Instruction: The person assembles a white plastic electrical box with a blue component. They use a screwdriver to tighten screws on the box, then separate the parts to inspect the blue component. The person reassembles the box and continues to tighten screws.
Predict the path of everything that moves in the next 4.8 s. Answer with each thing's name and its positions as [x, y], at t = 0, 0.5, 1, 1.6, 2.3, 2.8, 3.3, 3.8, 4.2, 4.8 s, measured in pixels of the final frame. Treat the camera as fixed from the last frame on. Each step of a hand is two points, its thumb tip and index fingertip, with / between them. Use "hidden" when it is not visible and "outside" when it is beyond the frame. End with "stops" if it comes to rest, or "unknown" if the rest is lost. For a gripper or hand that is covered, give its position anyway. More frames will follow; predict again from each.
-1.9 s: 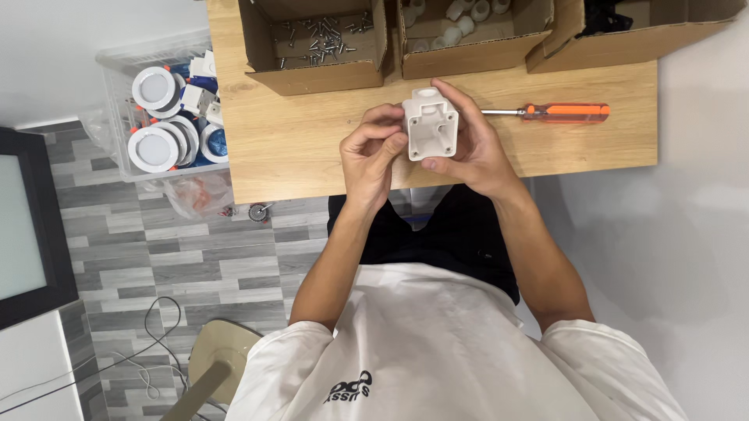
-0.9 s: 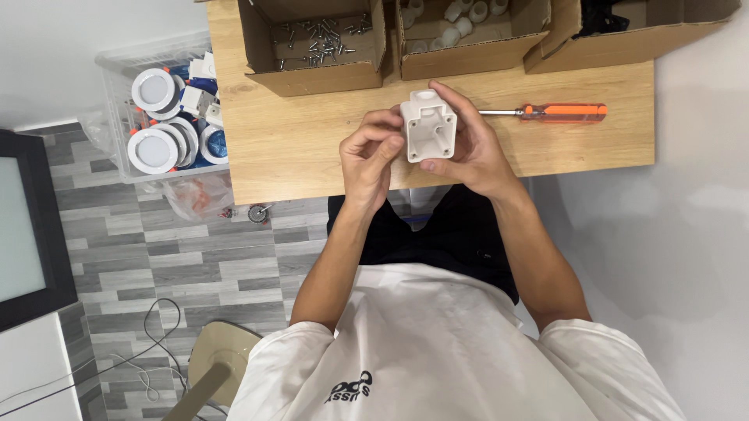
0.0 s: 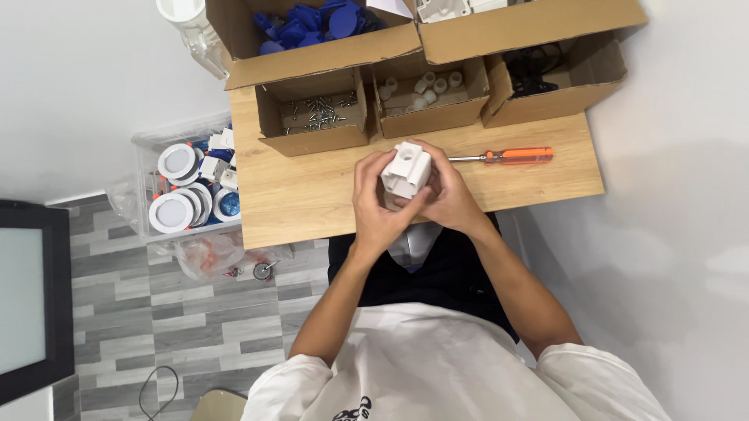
white plastic box housing: [406, 171] [428, 103] outside hidden hidden hidden hidden hidden hidden hidden
white electrical box with blue cover: hidden hidden hidden hidden [313, 35] [301, 54] [297, 116] [354, 218] [352, 225] [351, 224]
right hand: [394, 209]/[411, 141] [393, 207]/[396, 156] [396, 202]/[395, 164] [477, 180]/[484, 165] [507, 198]/[512, 197] [506, 207]/[510, 205] [482, 226]/[487, 224] [386, 233]/[395, 193] [362, 245]/[363, 193] [362, 242]/[360, 191]

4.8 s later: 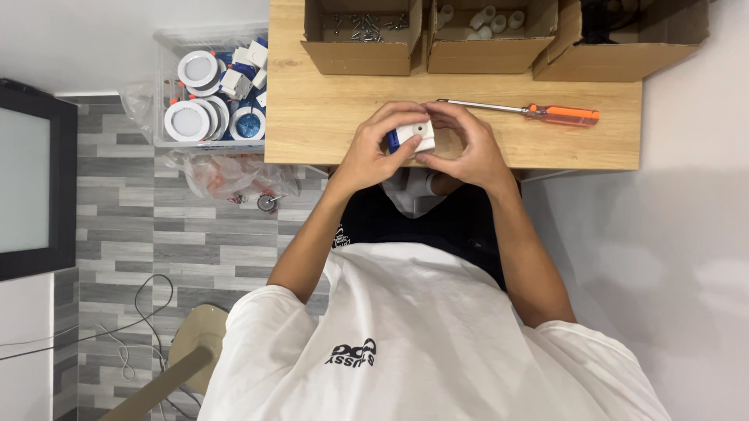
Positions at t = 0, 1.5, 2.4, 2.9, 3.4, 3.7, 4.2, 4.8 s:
white electrical box with blue cover: [411, 137] [410, 129] [432, 121] [432, 121] [434, 123] [435, 124] [437, 119] [433, 125]
white plastic threaded cap: [419, 129] [419, 127] [441, 120] [443, 119] [443, 116] [445, 115] [446, 104] [454, 37]
left hand: [420, 140]/[429, 117] [425, 135]/[423, 108] [442, 131]/[436, 115] [445, 130]/[441, 108] [448, 129]/[448, 104] [450, 129]/[457, 104] [457, 113]/[457, 99] [467, 49]/[466, 29]
right hand: [415, 160]/[427, 104] [415, 151]/[425, 105] [437, 144]/[445, 103] stops

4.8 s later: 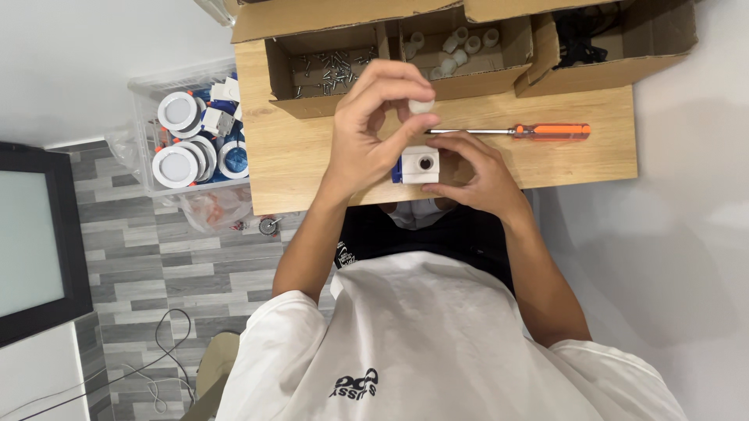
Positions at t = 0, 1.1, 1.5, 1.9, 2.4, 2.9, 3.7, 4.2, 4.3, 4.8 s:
white electrical box with blue cover: [417, 165] [414, 168] [394, 143] [386, 147] [391, 156] stops
orange-handled screwdriver: [515, 131] [515, 131] [514, 133] [521, 143] [533, 180] [518, 179] [516, 179] [515, 177] stops
left hand: [437, 115]/[433, 96] [412, 186]/[419, 181] [385, 183]/[409, 153] [397, 171]/[400, 139] [424, 169]/[402, 141] stops
right hand: [425, 188]/[429, 144] [439, 183]/[454, 135] [526, 146]/[547, 115] [545, 155]/[561, 143] [580, 179]/[579, 175] [564, 179]/[567, 173] [553, 170]/[545, 176] [544, 182]/[544, 167] [544, 184]/[545, 167] [551, 174]/[541, 156]

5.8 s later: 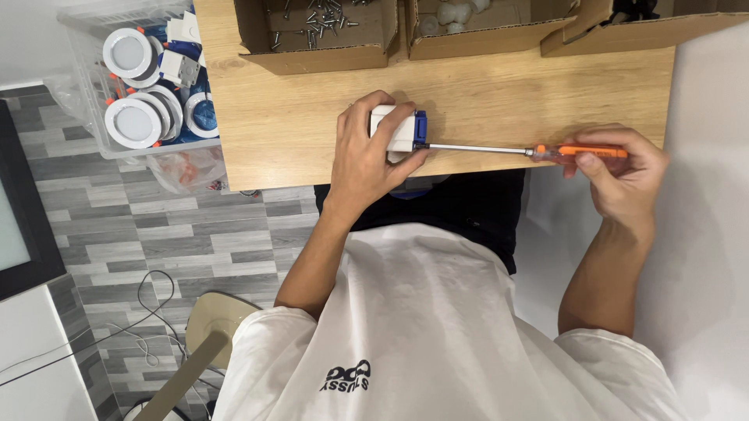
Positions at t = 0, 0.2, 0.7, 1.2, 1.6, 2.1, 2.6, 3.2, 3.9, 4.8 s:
left hand: [427, 147]/[409, 107] [432, 147]/[411, 107] [420, 153]/[412, 108] stops
right hand: [580, 154]/[581, 142] [574, 157]/[580, 142] [568, 158]/[577, 145] [578, 151]/[572, 148] [575, 161]/[574, 147] [564, 169]/[580, 155] [571, 159]/[576, 152] [577, 154]/[576, 153] [575, 167]/[589, 153] [577, 158]/[570, 153]

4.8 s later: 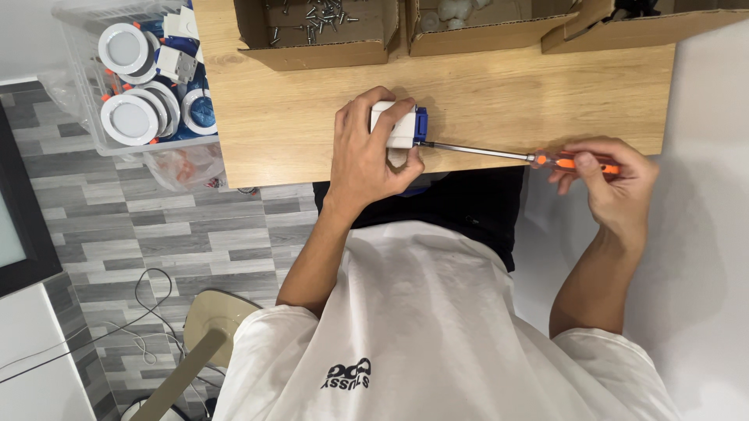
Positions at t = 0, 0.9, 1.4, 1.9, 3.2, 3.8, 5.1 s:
orange-handled screwdriver: [535, 159] [552, 160] [568, 157] [576, 144] [539, 155] [533, 162] [533, 158]
small metal screw: [421, 143] [425, 146] [359, 49] hidden hidden hidden hidden
left hand: [415, 150]/[409, 103] [426, 149]/[420, 134] [356, 56]/[345, 53] [415, 137]/[394, 88] [424, 152]/[424, 117] [432, 158]/[427, 122] [432, 161]/[426, 124]
right hand: [579, 154]/[572, 149] [603, 166]/[594, 156] [623, 165]/[612, 155] [615, 169]/[624, 147] [594, 158]/[590, 152] [574, 161]/[570, 156] [581, 145]/[579, 139]

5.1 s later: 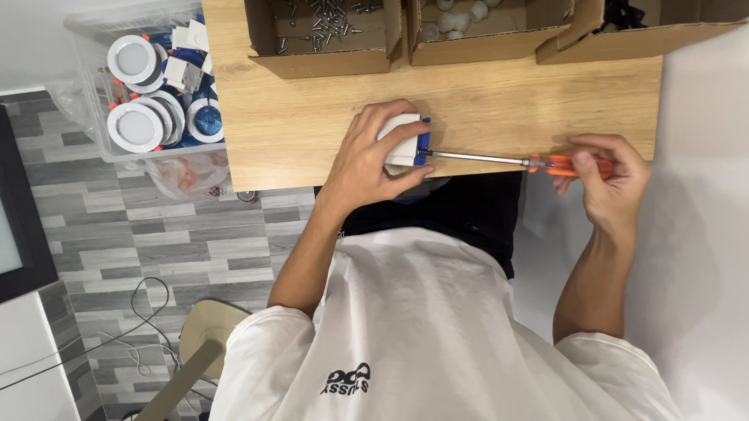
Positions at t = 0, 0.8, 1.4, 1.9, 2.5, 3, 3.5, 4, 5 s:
orange-handled screwdriver: [530, 163] [533, 163] [534, 165] [530, 166] [532, 165] [532, 163] [536, 162] [539, 163] [553, 161]
left hand: [432, 164]/[427, 128] [416, 156]/[426, 127] [413, 155]/[425, 128] [412, 156]/[423, 128] [413, 156]/[423, 128] [413, 156]/[423, 128] [414, 156]/[423, 128] [420, 152]/[423, 128] [366, 58]/[341, 59]
right hand: [576, 150]/[573, 144] [568, 168]/[580, 158] [567, 172]/[582, 152] [572, 158]/[569, 158] [587, 149]/[574, 160] [577, 158]/[568, 151] [572, 174]/[586, 158] [572, 171]/[581, 159] [588, 178]/[599, 164]

